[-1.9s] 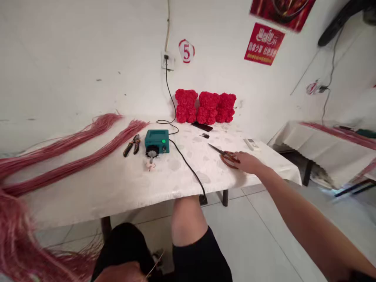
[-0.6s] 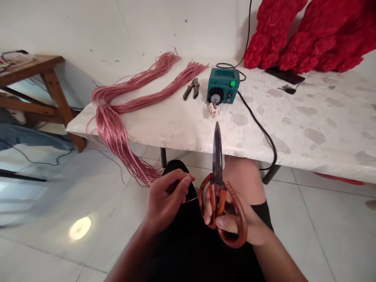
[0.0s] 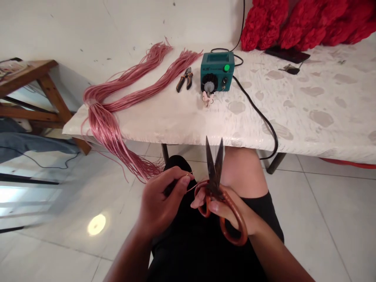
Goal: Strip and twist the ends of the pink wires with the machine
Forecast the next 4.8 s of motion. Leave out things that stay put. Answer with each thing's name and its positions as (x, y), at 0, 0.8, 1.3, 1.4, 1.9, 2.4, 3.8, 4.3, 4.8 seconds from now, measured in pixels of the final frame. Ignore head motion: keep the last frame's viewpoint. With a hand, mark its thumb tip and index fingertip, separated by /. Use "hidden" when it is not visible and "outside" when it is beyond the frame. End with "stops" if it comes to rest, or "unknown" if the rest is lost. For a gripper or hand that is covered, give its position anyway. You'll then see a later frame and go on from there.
large scissors with brown handles: (216, 190) (324, 97) (328, 105) stops
single pink wire: (189, 179) (197, 181) (197, 186) (198, 183) (205, 192) (206, 197) (193, 194) (191, 194) (188, 147)
left hand: (185, 177)/(192, 182) (198, 176)/(199, 180) (195, 180)/(202, 189) (200, 183)/(204, 195) (205, 195)/(206, 206) (202, 199)/(207, 208) (198, 192)/(196, 206) (189, 190)/(185, 202) (187, 146)/(191, 155)
right hand: (208, 208)/(200, 203) (319, 99)/(333, 110) (333, 102)/(345, 102) (309, 117)/(307, 115) (209, 193)/(206, 196) (219, 187)/(218, 193) (192, 189)/(199, 197) (195, 187)/(202, 196) (216, 104)/(205, 98)

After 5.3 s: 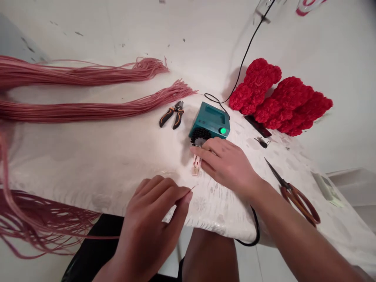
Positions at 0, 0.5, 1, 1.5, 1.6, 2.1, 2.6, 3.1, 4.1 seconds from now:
single pink wire: (188, 191) (191, 183) (193, 179) (194, 178) (194, 177) (194, 177) (195, 176) (194, 175) (195, 205)
left hand: (185, 194)/(189, 203) (187, 186)/(188, 198) (191, 184)/(193, 191) (192, 182)/(192, 191) (192, 181)/(192, 191) (193, 180)/(192, 191) (193, 180)/(194, 189) (193, 180)/(194, 189) (189, 210)/(197, 217)
right hand: (204, 154)/(192, 150) (203, 154)/(194, 149) (203, 154)/(194, 149) (202, 155)/(194, 149) (202, 155)/(194, 148) (201, 155)/(194, 147) (203, 156)/(192, 146) (229, 129)/(227, 118) (227, 129)/(221, 121)

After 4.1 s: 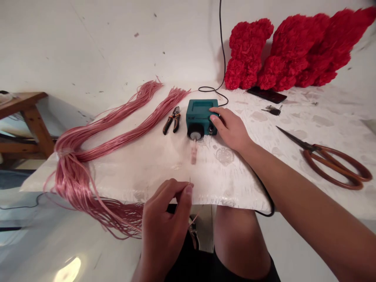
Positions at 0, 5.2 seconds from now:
right hand: (212, 117)/(209, 111) outside

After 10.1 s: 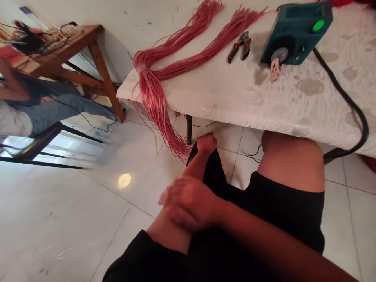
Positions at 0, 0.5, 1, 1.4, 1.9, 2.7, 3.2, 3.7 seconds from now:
single pink wire: hidden hidden hidden (209, 140) (204, 139) (227, 144) (242, 142) (239, 145)
left hand: (216, 141)/(212, 138) (227, 153)/(224, 151) (220, 145)/(218, 143) (215, 143)/(213, 140) (205, 140)/(210, 138) (227, 143)/(235, 140) (241, 145)/(252, 144) (242, 147)/(250, 147)
right hand: (166, 216)/(161, 212) (188, 155)/(183, 161) (155, 209)/(153, 199) (193, 176)/(190, 179) (209, 167)/(204, 168) (224, 154)/(215, 164) (225, 154)/(222, 169) (225, 156)/(223, 170)

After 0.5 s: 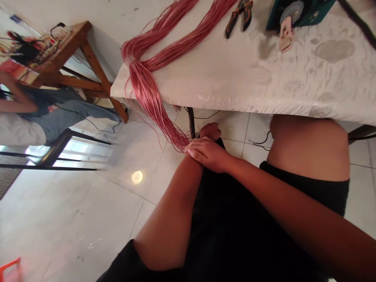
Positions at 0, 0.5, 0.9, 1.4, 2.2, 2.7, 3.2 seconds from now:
single pink wire: hidden hidden (212, 131) (205, 131) (230, 134) (247, 131) (244, 134)
left hand: (232, 143)/(229, 141) (224, 135)/(222, 133) (218, 134)/(216, 131) (205, 132)/(211, 130) (230, 134)/(239, 129) (246, 135)/(260, 132) (248, 136)/(258, 135)
right hand: (189, 150)/(185, 157) (156, 212)/(154, 200) (195, 173)/(193, 175) (212, 160)/(207, 162) (227, 146)/(218, 158) (228, 146)/(226, 163) (229, 148)/(228, 164)

